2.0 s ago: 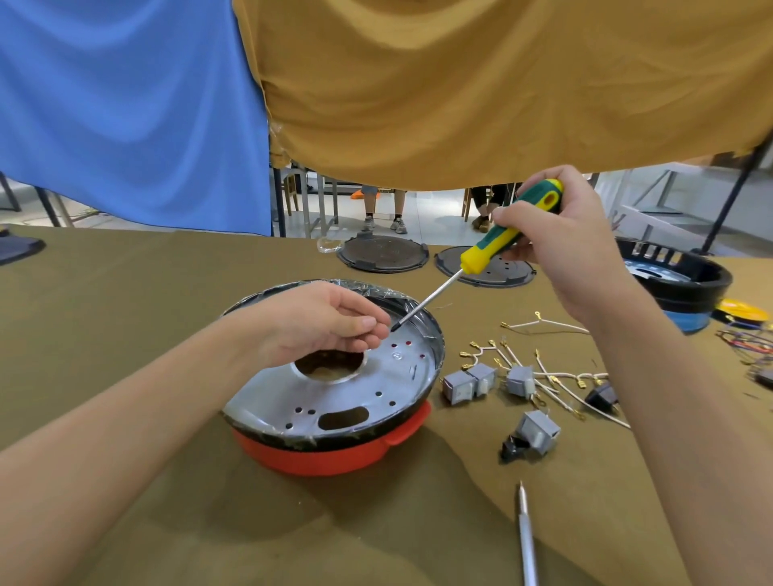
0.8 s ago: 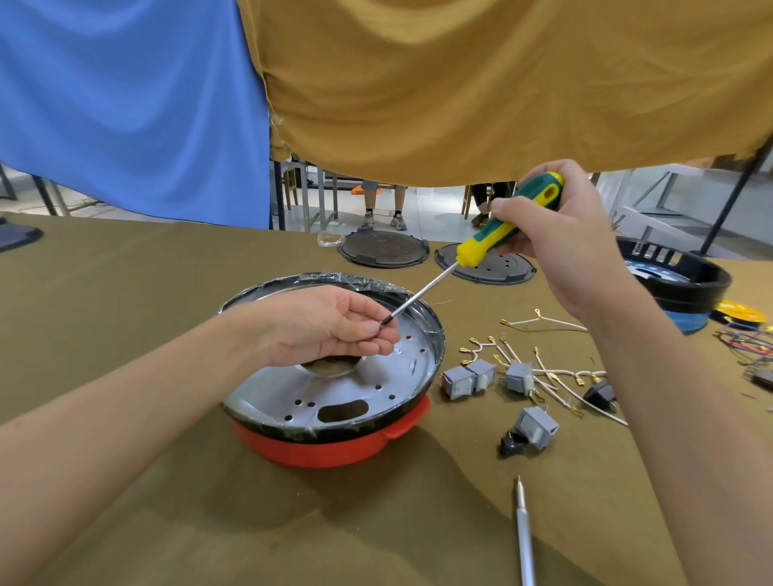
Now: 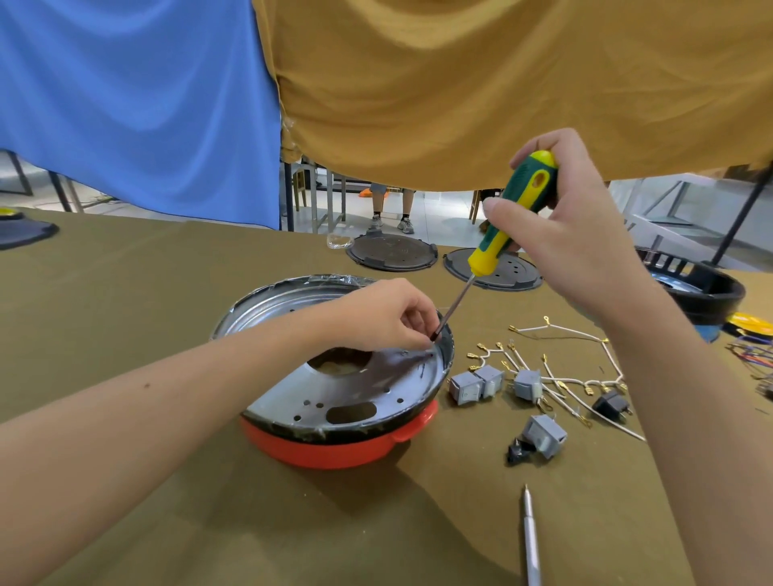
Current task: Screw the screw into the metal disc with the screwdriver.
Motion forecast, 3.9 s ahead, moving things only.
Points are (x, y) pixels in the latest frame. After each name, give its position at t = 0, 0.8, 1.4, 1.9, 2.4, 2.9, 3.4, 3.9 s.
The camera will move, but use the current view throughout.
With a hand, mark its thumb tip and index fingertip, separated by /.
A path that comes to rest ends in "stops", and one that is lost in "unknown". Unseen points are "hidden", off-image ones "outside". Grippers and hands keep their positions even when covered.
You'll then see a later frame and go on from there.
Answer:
green and yellow screwdriver: (493, 244) (478, 251) (476, 252) (481, 249) (482, 248) (460, 255) (453, 254) (442, 254)
small screw: (432, 340) (432, 348) (433, 350) (437, 351) (434, 349) (429, 357) stops
left hand: (435, 343)/(436, 340) (433, 351)/(436, 346) (436, 351)/(439, 345) (439, 352)/(443, 346) (434, 346)/(441, 342) (429, 352)/(433, 347) (392, 377)/(338, 371) (393, 378)/(338, 370)
right hand: (489, 196)/(513, 166) (463, 203)/(486, 169) (459, 205)/(481, 167) (462, 202)/(486, 164) (465, 197)/(490, 162) (438, 223)/(448, 170) (441, 191)/(441, 171) (427, 182)/(419, 177)

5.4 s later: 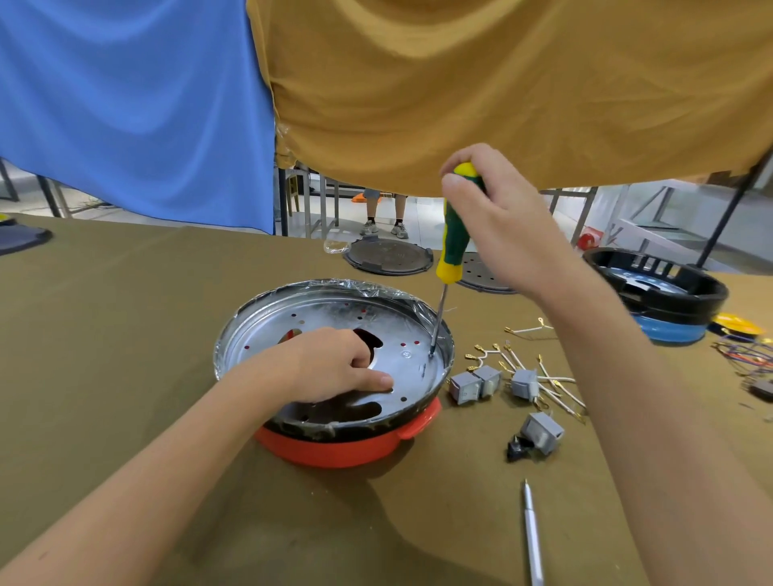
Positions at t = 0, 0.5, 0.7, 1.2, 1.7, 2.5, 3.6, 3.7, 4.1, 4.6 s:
left hand: (395, 378)/(344, 371) (394, 378)/(345, 373) (396, 378)/(344, 373) (396, 377)/(345, 373) (396, 378)/(344, 373) (395, 378)/(345, 373) (396, 377)/(345, 373) (395, 379)/(346, 376) (394, 381)/(379, 331) (395, 380)/(377, 329)
right hand: (448, 178)/(442, 187) (451, 179)/(435, 168) (432, 177)/(461, 190) (419, 177)/(441, 190) (440, 178)/(442, 183) (435, 183)/(466, 182) (412, 184)/(433, 177) (427, 184)/(419, 169) (418, 186)/(439, 168) (415, 183)/(452, 177)

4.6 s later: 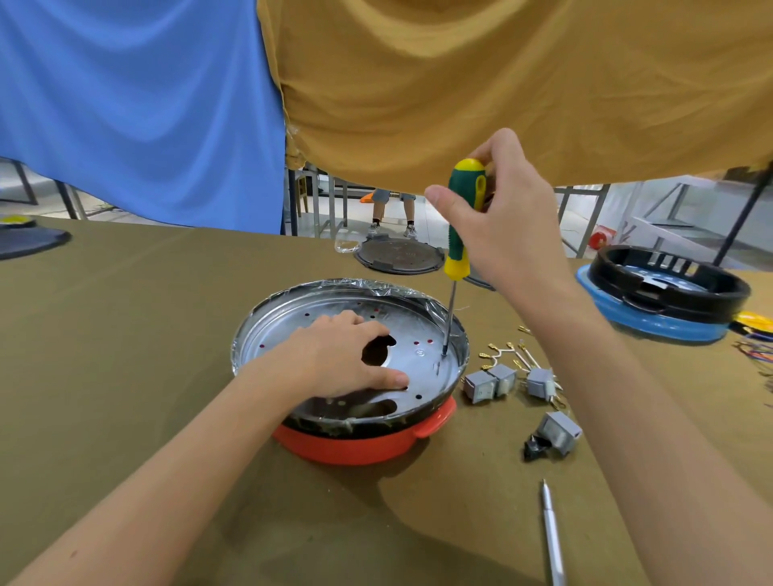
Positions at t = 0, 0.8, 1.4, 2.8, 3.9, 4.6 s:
green and yellow screwdriver: (458, 254) (465, 250) (458, 252) (492, 254) (585, 344) (550, 311)
perforated metal disc on red base: (351, 366) (352, 365) (352, 366) (350, 364) (318, 383) (351, 478)
left hand: (410, 378)/(391, 328) (411, 379)/(392, 330) (410, 378)/(390, 330) (407, 381)/(389, 339) (304, 315)/(274, 302) (333, 354)/(358, 335)
right hand: (431, 180)/(468, 173) (449, 183)/(460, 164) (451, 183)/(453, 159) (545, 226)/(553, 226) (552, 378)/(573, 369) (498, 325)/(516, 324)

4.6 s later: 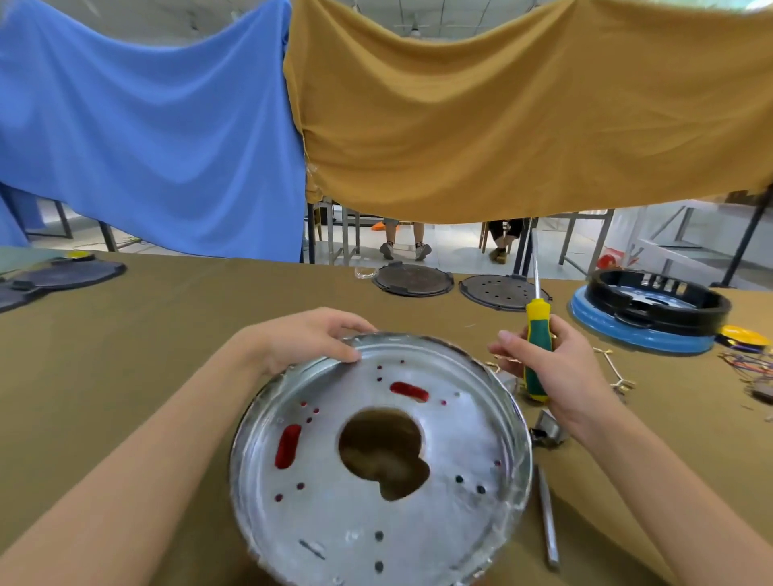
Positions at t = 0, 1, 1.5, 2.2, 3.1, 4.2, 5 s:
green and yellow screwdriver: (539, 321) (507, 336) (508, 332) (495, 341) (484, 312) (505, 309) (501, 335)
perforated metal disc on red base: (380, 459) (393, 435) stops
small screw: hidden hidden hidden hidden hidden (468, 336) (407, 293)
left hand: (364, 359)/(383, 344) (313, 384)/(316, 387) (355, 360)/(358, 325) (459, 485)/(482, 415) (450, 383)/(451, 356) (469, 334)/(460, 328) (400, 304)/(405, 293)
right hand: (497, 334)/(512, 334) (477, 362)/(498, 358) (476, 360)/(495, 354) (473, 371)/(491, 360) (451, 356)/(464, 340) (470, 336)/(482, 326) (490, 344)/(498, 343)

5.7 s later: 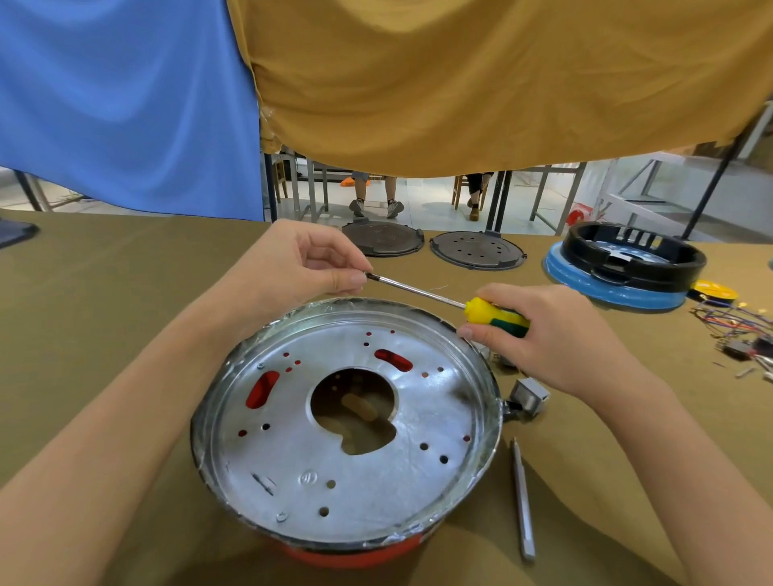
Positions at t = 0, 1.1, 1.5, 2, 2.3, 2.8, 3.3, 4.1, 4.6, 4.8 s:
green and yellow screwdriver: (476, 311) (446, 269) (451, 287) (467, 292) (481, 293) (499, 297) (503, 305) (515, 316) (514, 310) (506, 320)
small screw: (365, 274) (469, 415) (465, 428) (465, 432) (466, 440) (470, 446) stops
left hand: (364, 281)/(370, 268) (470, 411)/(471, 411) (469, 426)/(473, 424) (468, 431)/(463, 421) (460, 442)/(456, 415) (457, 523)/(420, 411) (471, 513)/(436, 437) (456, 503)/(442, 444) stops
right hand: (462, 326)/(471, 316) (414, 193)/(412, 143) (421, 216)/(416, 173) (445, 219)/(447, 179) (473, 233)/(464, 183) (495, 212)/(469, 170) (493, 204)/(469, 193) (464, 238)/(509, 238) (455, 212)/(520, 225) (465, 234)/(484, 231)

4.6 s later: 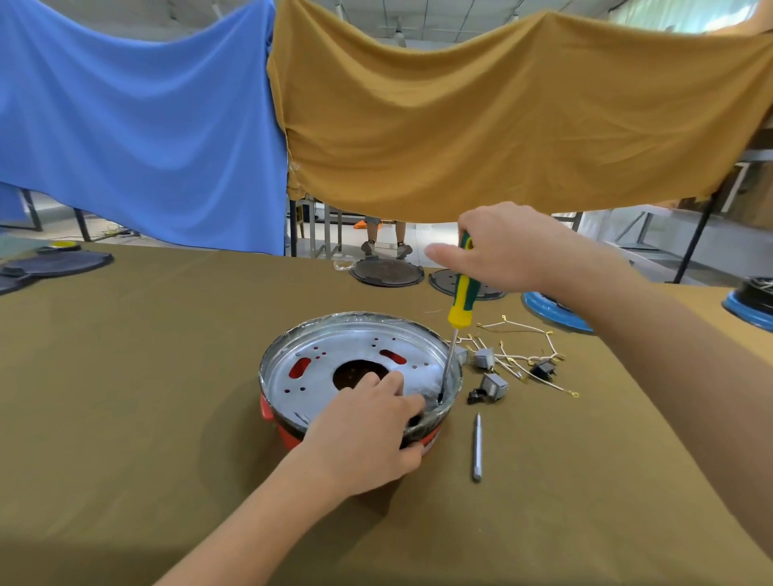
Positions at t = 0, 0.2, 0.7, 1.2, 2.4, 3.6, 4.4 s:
right hand: (426, 248)/(467, 257) (429, 260)/(440, 258) (422, 267)/(462, 256) (422, 258)/(469, 261) (424, 258)/(425, 254) (425, 249)/(430, 254) (430, 250)/(470, 252)

